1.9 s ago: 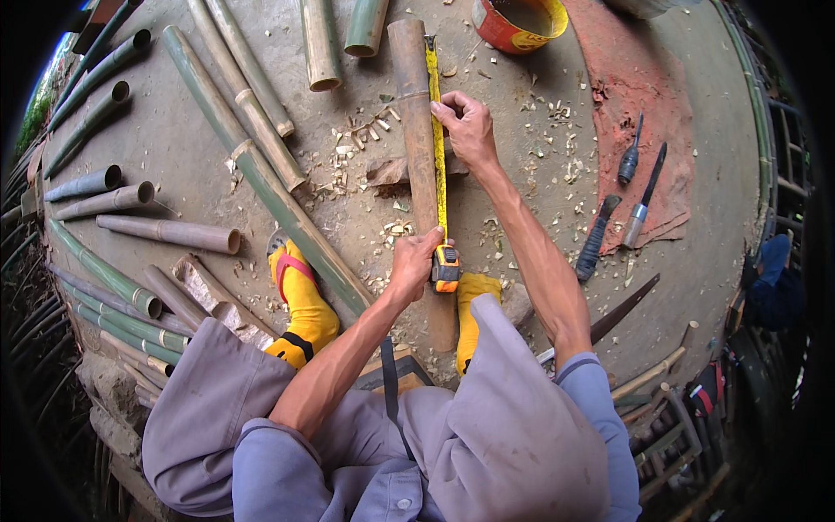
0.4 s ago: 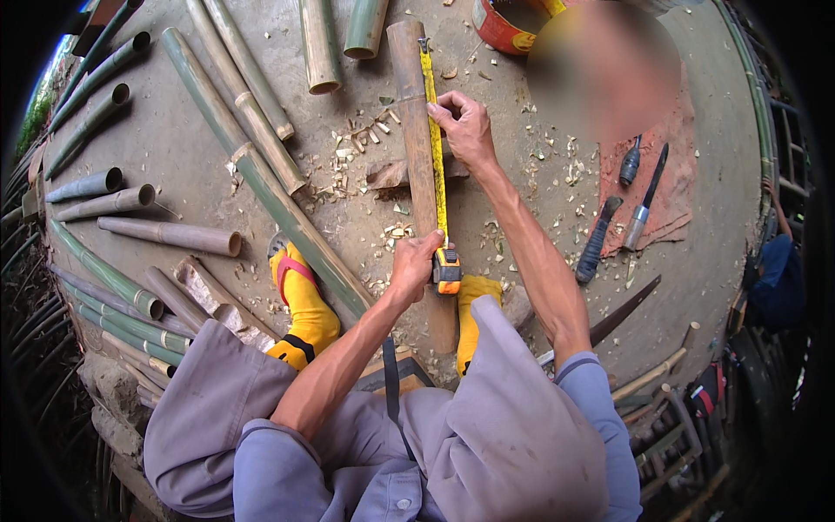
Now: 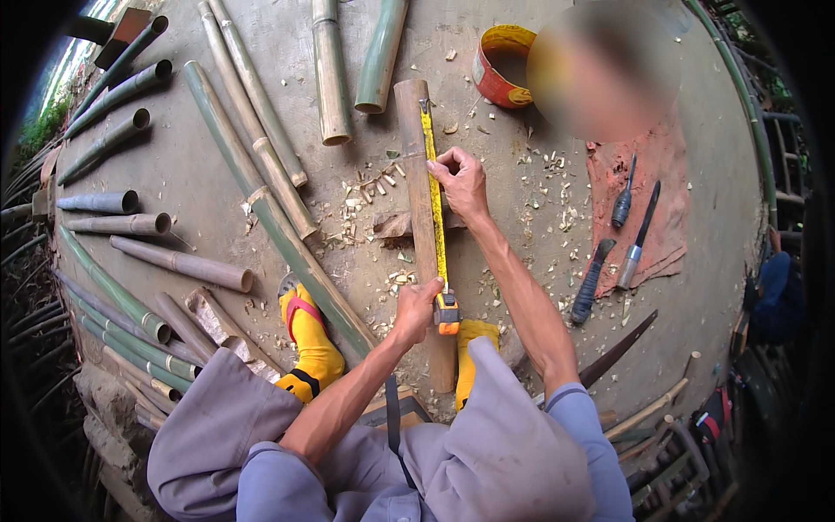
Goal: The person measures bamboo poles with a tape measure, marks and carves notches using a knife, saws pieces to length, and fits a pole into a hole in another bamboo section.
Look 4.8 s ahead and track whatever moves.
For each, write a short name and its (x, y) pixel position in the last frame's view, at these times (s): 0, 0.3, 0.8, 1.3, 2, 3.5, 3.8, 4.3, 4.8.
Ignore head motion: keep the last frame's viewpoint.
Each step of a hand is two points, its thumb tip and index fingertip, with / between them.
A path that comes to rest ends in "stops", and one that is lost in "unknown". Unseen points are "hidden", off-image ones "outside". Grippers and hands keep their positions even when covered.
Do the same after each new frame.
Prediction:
thick brown bamboo pole: (425, 235) (425, 238) (425, 236) (425, 235) (424, 239) (429, 237) (433, 211) (413, 214) (430, 222)
orange and black tape measure: (446, 312) (446, 313) (446, 313) (445, 312) (444, 316) (378, 292) (377, 298) (395, 305) (396, 313)
left hand: (440, 281)/(446, 295) (439, 281)/(445, 296) (440, 281)/(446, 295) (439, 281)/(446, 296) (438, 281)/(444, 294) (366, 262)/(376, 266) (367, 269)/(370, 277) (398, 296)/(394, 278) (342, 286)/(308, 257)
right hand: (430, 164)/(438, 169) (429, 167)/(439, 171) (429, 166)/(438, 169) (427, 167)/(444, 162) (423, 170)/(441, 172) (415, 280)/(433, 249) (425, 261)/(430, 225) (436, 259)/(415, 231) (457, 270)/(445, 230)

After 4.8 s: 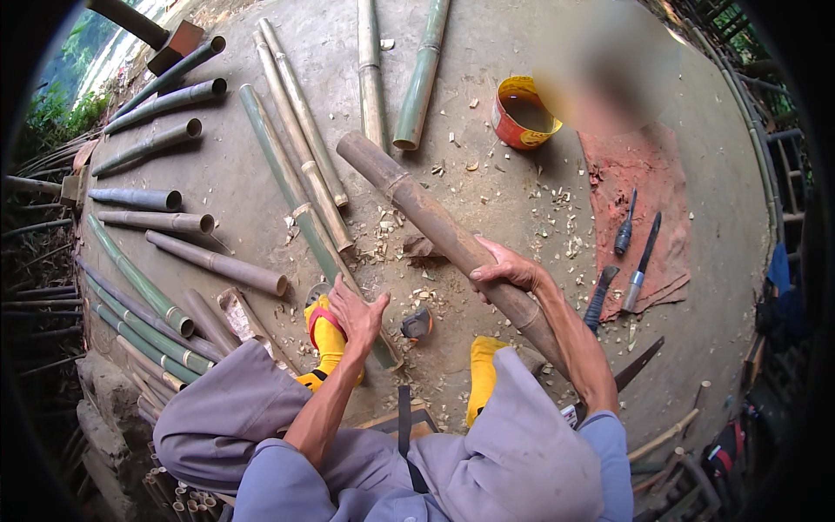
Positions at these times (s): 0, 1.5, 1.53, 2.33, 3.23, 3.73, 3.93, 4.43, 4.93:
thick brown bamboo pole: (453, 241) (440, 243) (441, 246) (448, 255) (475, 254) (473, 252) (463, 253) stops
orange and black tape measure: (417, 324) (417, 324) (417, 324) (415, 323) (482, 309) (416, 272) stops
curved knife with dark wrapped handle: (598, 300) (598, 300) (598, 300) (598, 300) (598, 300) (598, 300) (596, 303) (603, 305) (505, 267)
notched wooden support block: (428, 247) (459, 241) stops
long green and tan bamboo pole: (311, 228) (258, 173) stops
left hand: (370, 297)/(343, 267) (396, 274)/(392, 244) (398, 277)/(396, 247) (402, 270)/(403, 254) (488, 323)/(476, 304) (423, 275)/(396, 261) (419, 270)/(393, 256) (423, 269)/(401, 259) (425, 269)/(402, 259)
right hand: (474, 278)/(465, 250) (457, 274)/(479, 255) (455, 277)/(478, 260) (419, 341)/(415, 312) (489, 324)/(493, 307) (571, 242)/(575, 241) (593, 273)/(608, 266) (602, 298)/(607, 290) (491, 268)/(506, 261)

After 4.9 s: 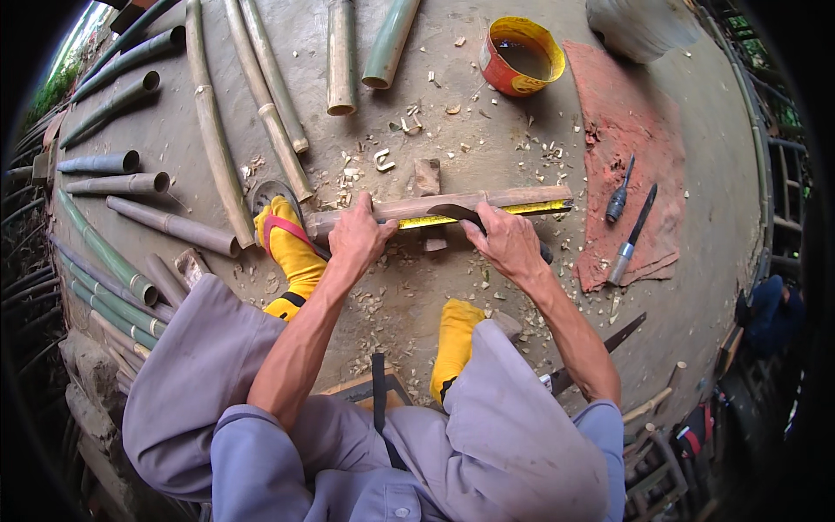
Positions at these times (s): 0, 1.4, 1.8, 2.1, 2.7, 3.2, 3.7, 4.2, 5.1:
curved knife with dark wrapped handle: (485, 226) (479, 204) (595, 213) (587, 279) (580, 275) (579, 275) (582, 289) (582, 289) (572, 269)
right hand: (469, 225)/(486, 218) (449, 204)/(468, 193) (594, 196)/(593, 195) (588, 259)/(604, 248) (573, 261)/(597, 255) (572, 261)/(597, 257) (582, 268)/(592, 252) outside (571, 258)/(571, 257)

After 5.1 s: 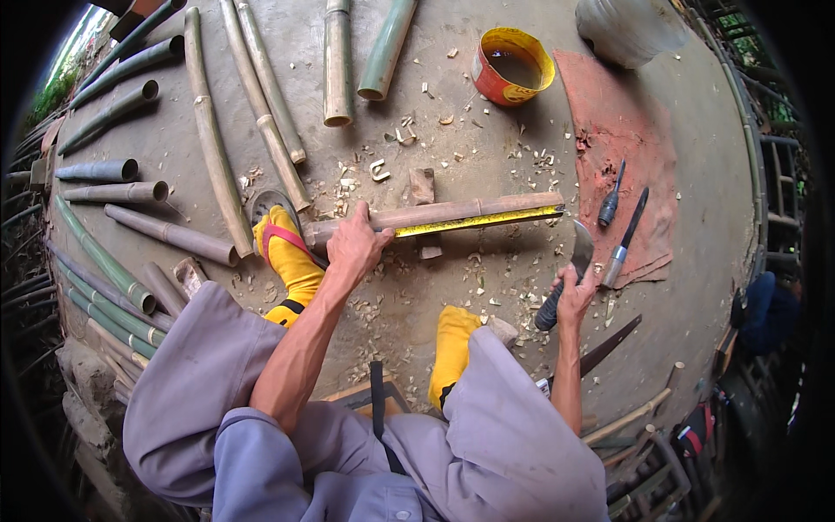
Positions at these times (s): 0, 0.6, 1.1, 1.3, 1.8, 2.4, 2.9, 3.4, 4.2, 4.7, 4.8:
orange and black tape measure: (376, 234) (382, 234) (382, 234) (382, 234) (384, 232) (382, 231) (427, 290) (389, 299) (343, 289) (315, 288) (317, 286)
curved knife with dark wrapped handle: (569, 275) (478, 237) (478, 237) (480, 236) (510, 183) (585, 289) (577, 282) (577, 290) stops
left hand: (390, 232)/(366, 219) (394, 231)/(369, 218) (395, 231)/(370, 218) (395, 232)/(370, 218) (396, 229)/(372, 215) (394, 230)/(368, 220) (446, 284)/(427, 287) (409, 295)/(389, 297) (355, 288)/(343, 286) (331, 285)/(321, 283) (332, 283)/(323, 281)
right hand: (568, 264)/(568, 264) (456, 235)/(471, 228) (456, 236)/(470, 227) (457, 235)/(471, 225) (490, 173)/(504, 178) (585, 272)/(609, 259) (576, 270)/(596, 263) (494, 278)/(494, 267) (422, 279)/(429, 271) (414, 266)/(419, 258) (426, 259)/(431, 251)

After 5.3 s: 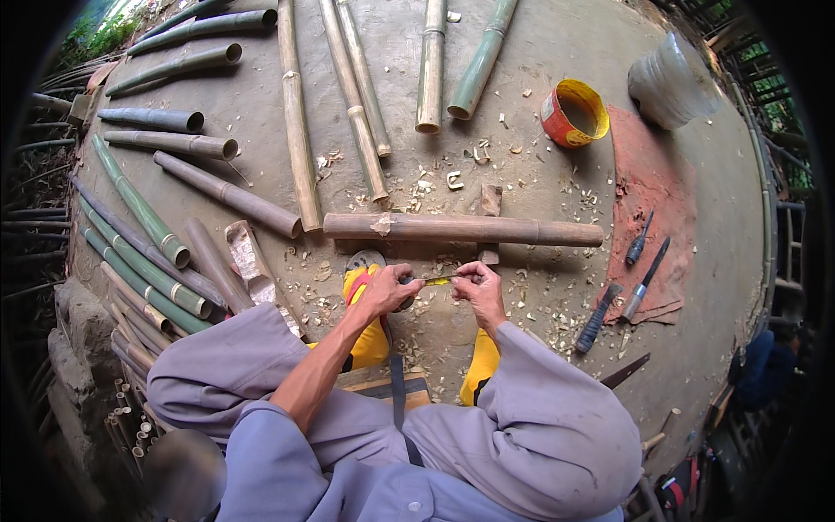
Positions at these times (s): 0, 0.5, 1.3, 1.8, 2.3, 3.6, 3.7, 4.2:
orange and black tape measure: (406, 286) (369, 258) (375, 246) (389, 238) (396, 236) (345, 241) (331, 239) (326, 237)
left hand: (419, 283)/(407, 287) (384, 258)/(371, 255) (392, 248)/(376, 246) (407, 240)/(388, 221) (410, 237)/(393, 219) (356, 239)/(337, 232) (344, 237)/(324, 226) (339, 234)/(322, 227)
right hand: (453, 279)/(458, 273) (479, 254)/(484, 250) (504, 241)/(510, 238) (600, 237)/(602, 237) (601, 237)/(601, 236) (484, 238)/(484, 237) stops

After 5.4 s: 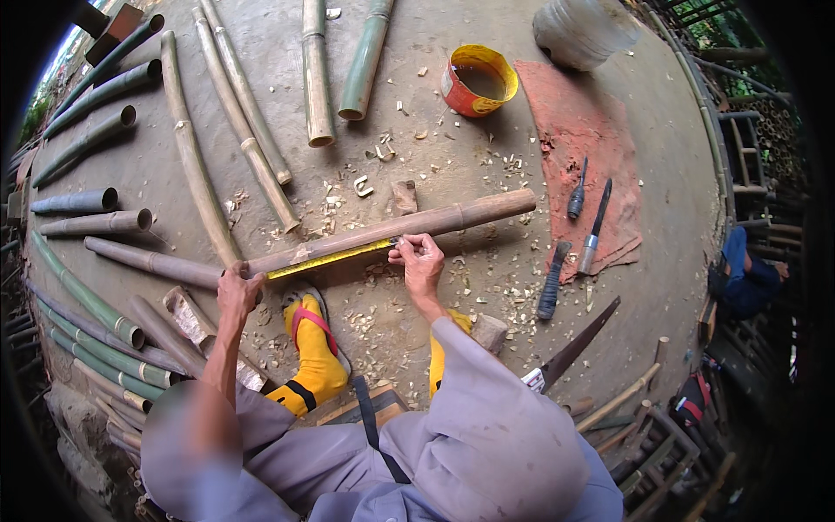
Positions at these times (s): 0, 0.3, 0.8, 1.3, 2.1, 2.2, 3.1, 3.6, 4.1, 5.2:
thick brown bamboo pole: (389, 234) (387, 233) (386, 233) (379, 234) (384, 234) (387, 233) (398, 237) (338, 145) (331, 200) (476, 113)
orange and black tape measure: (249, 277) (248, 277) (251, 278) (252, 280) (255, 278) (257, 276) (354, 340) (369, 341) (366, 330) (362, 318)
left hand: (259, 276)/(244, 266) (259, 276)/(244, 266) (264, 275)/(248, 265) (267, 274)/(250, 269) (270, 271)/(252, 265) (269, 272)/(251, 266) (366, 331)/(358, 334) (380, 341)/(371, 343) (378, 330)/(366, 329) (391, 212)/(379, 175)
right hand: (403, 238)/(403, 240) (402, 238)/(402, 240) (405, 238)/(405, 239) (410, 236)/(409, 236) (413, 236)/(412, 237) (412, 236)/(412, 237) (465, 239)/(459, 210) (429, 265)/(443, 230) (420, 284)/(432, 251) (405, 259)/(428, 228)

